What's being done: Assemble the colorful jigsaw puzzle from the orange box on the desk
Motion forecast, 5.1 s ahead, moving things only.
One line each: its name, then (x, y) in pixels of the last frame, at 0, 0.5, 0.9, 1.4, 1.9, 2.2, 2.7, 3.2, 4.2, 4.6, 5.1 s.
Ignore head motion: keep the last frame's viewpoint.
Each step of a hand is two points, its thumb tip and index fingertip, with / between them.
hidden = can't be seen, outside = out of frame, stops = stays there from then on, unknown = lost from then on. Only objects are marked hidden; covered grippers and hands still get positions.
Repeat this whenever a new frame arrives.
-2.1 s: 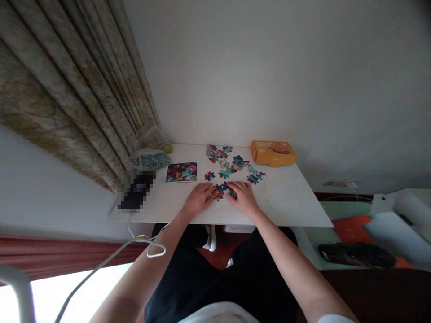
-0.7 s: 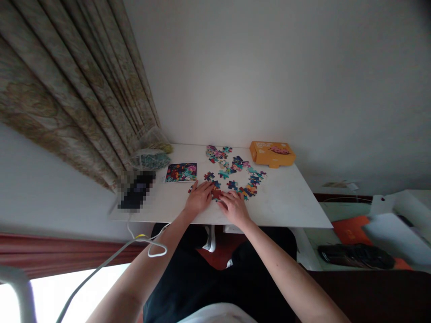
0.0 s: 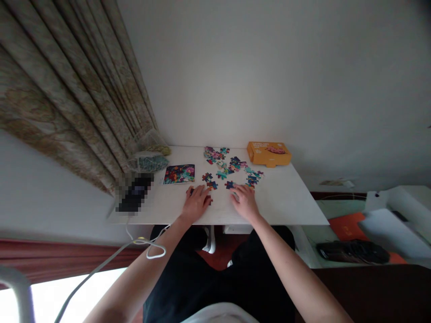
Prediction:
orange puzzle piece: (249, 188) (249, 188) (250, 189) (250, 189) (253, 187) (228, 193) (218, 195) stops
left hand: (209, 199)/(211, 190) (202, 197)/(206, 191) (211, 195)/(214, 188) (211, 196)/(215, 188) (210, 196)/(215, 189) (211, 196)/(212, 187) (215, 203)/(216, 199) (215, 203)/(217, 200) (215, 203)/(217, 201) (214, 204)/(218, 201) (211, 198)/(216, 194)
right hand: (232, 194)/(228, 191) (247, 192)/(244, 184) (247, 195)/(246, 187) (247, 193)/(246, 185) (252, 182)/(252, 183) (228, 191)/(227, 190) (220, 191)/(217, 189) (218, 191)/(213, 183) (219, 193)/(215, 190) (218, 194)/(214, 194) (218, 201)/(215, 195)

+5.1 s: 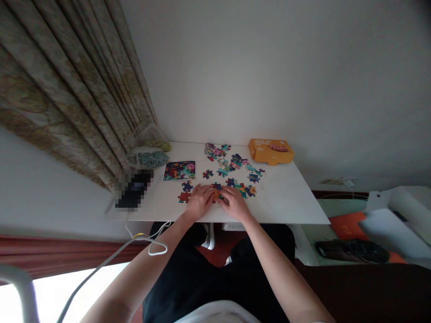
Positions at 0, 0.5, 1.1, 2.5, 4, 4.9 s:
left hand: (212, 195)/(217, 192) (205, 176)/(213, 168) (204, 180)/(203, 170) (201, 178)/(203, 171) (169, 194)/(172, 192) (187, 202)/(180, 194)

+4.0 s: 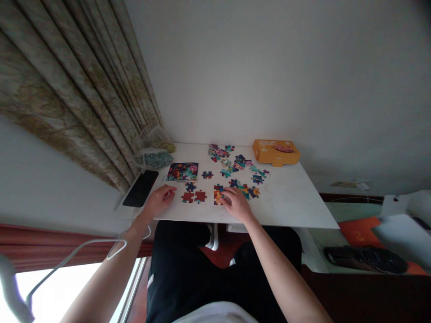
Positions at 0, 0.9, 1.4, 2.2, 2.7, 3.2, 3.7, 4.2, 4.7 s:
red puzzle piece with dark edge: (188, 197) (188, 197) (197, 188) (214, 187) stops
left hand: (173, 193)/(176, 192) (190, 202)/(183, 194) (196, 186)/(197, 184) (213, 184)/(217, 185) (214, 185)/(217, 184) (220, 202)/(221, 194) (220, 204)/(223, 195) (196, 186)/(199, 183) (192, 181)/(190, 176)

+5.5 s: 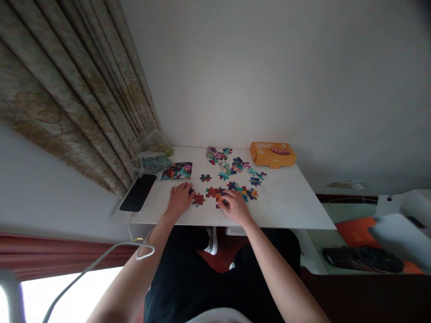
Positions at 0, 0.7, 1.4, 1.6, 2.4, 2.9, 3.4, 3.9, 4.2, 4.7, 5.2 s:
dark blue puzzle piece: (191, 190) (189, 189) (221, 191) (227, 191) (232, 189) (221, 185) stops
left hand: (192, 192)/(192, 185) (186, 194)/(187, 182) (217, 191)/(214, 189) (224, 193)/(221, 193) (221, 206)/(224, 199) (220, 207)/(224, 200) (220, 207)/(224, 201) (220, 207)/(223, 201) (220, 207)/(222, 202) (203, 181)/(206, 174) (207, 181)/(207, 175)
right hand: (220, 201)/(218, 200) (220, 202)/(218, 199) (225, 196)/(226, 191) (226, 195)/(226, 193) (231, 190)/(232, 187) (222, 185)/(221, 180) (222, 185)/(220, 181) (222, 186)/(220, 184) (223, 194)/(218, 191) (221, 197)/(217, 192) (221, 197)/(217, 192)

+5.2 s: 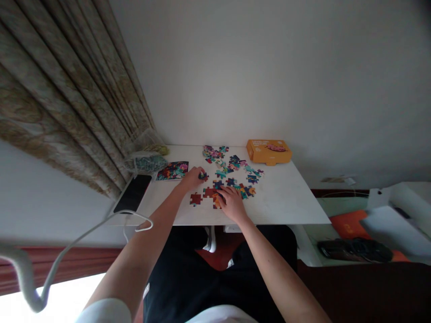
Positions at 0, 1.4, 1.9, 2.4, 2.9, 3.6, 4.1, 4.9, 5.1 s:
red puzzle piece: (196, 198) hidden hidden (195, 199) (196, 200) (209, 201) stops
dark teal and red puzzle piece: (203, 176) (209, 184) stops
left hand: (204, 180)/(204, 174) (212, 197)/(214, 188) (208, 199)/(210, 187) (196, 204)/(197, 193) (197, 201)/(195, 193) (204, 198)/(205, 195) (203, 199)/(206, 198) (212, 210)/(217, 200) (212, 210)/(216, 200)

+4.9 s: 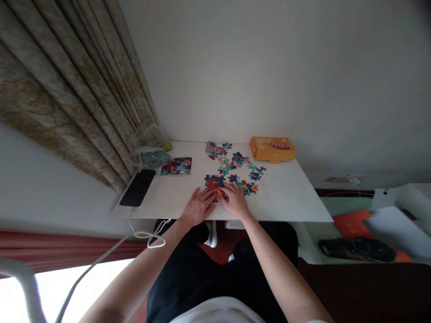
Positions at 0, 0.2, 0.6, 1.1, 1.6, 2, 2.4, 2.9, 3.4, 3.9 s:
left hand: (214, 205)/(219, 195) (214, 205)/(218, 195) (213, 205)/(217, 196) (214, 205)/(217, 196) (212, 204)/(216, 196) (213, 204)/(217, 194) (212, 203)/(215, 194) (216, 197)/(218, 191) (214, 196)/(217, 187) (214, 196)/(216, 187)
right hand: (220, 195)/(217, 188) (220, 195)/(217, 189) (220, 195)/(217, 189) (220, 195)/(217, 189) (223, 192)/(219, 189) (234, 182)/(233, 174) (232, 180)/(232, 170) (231, 180)/(232, 174) (233, 178)/(232, 172) (230, 180)/(231, 177)

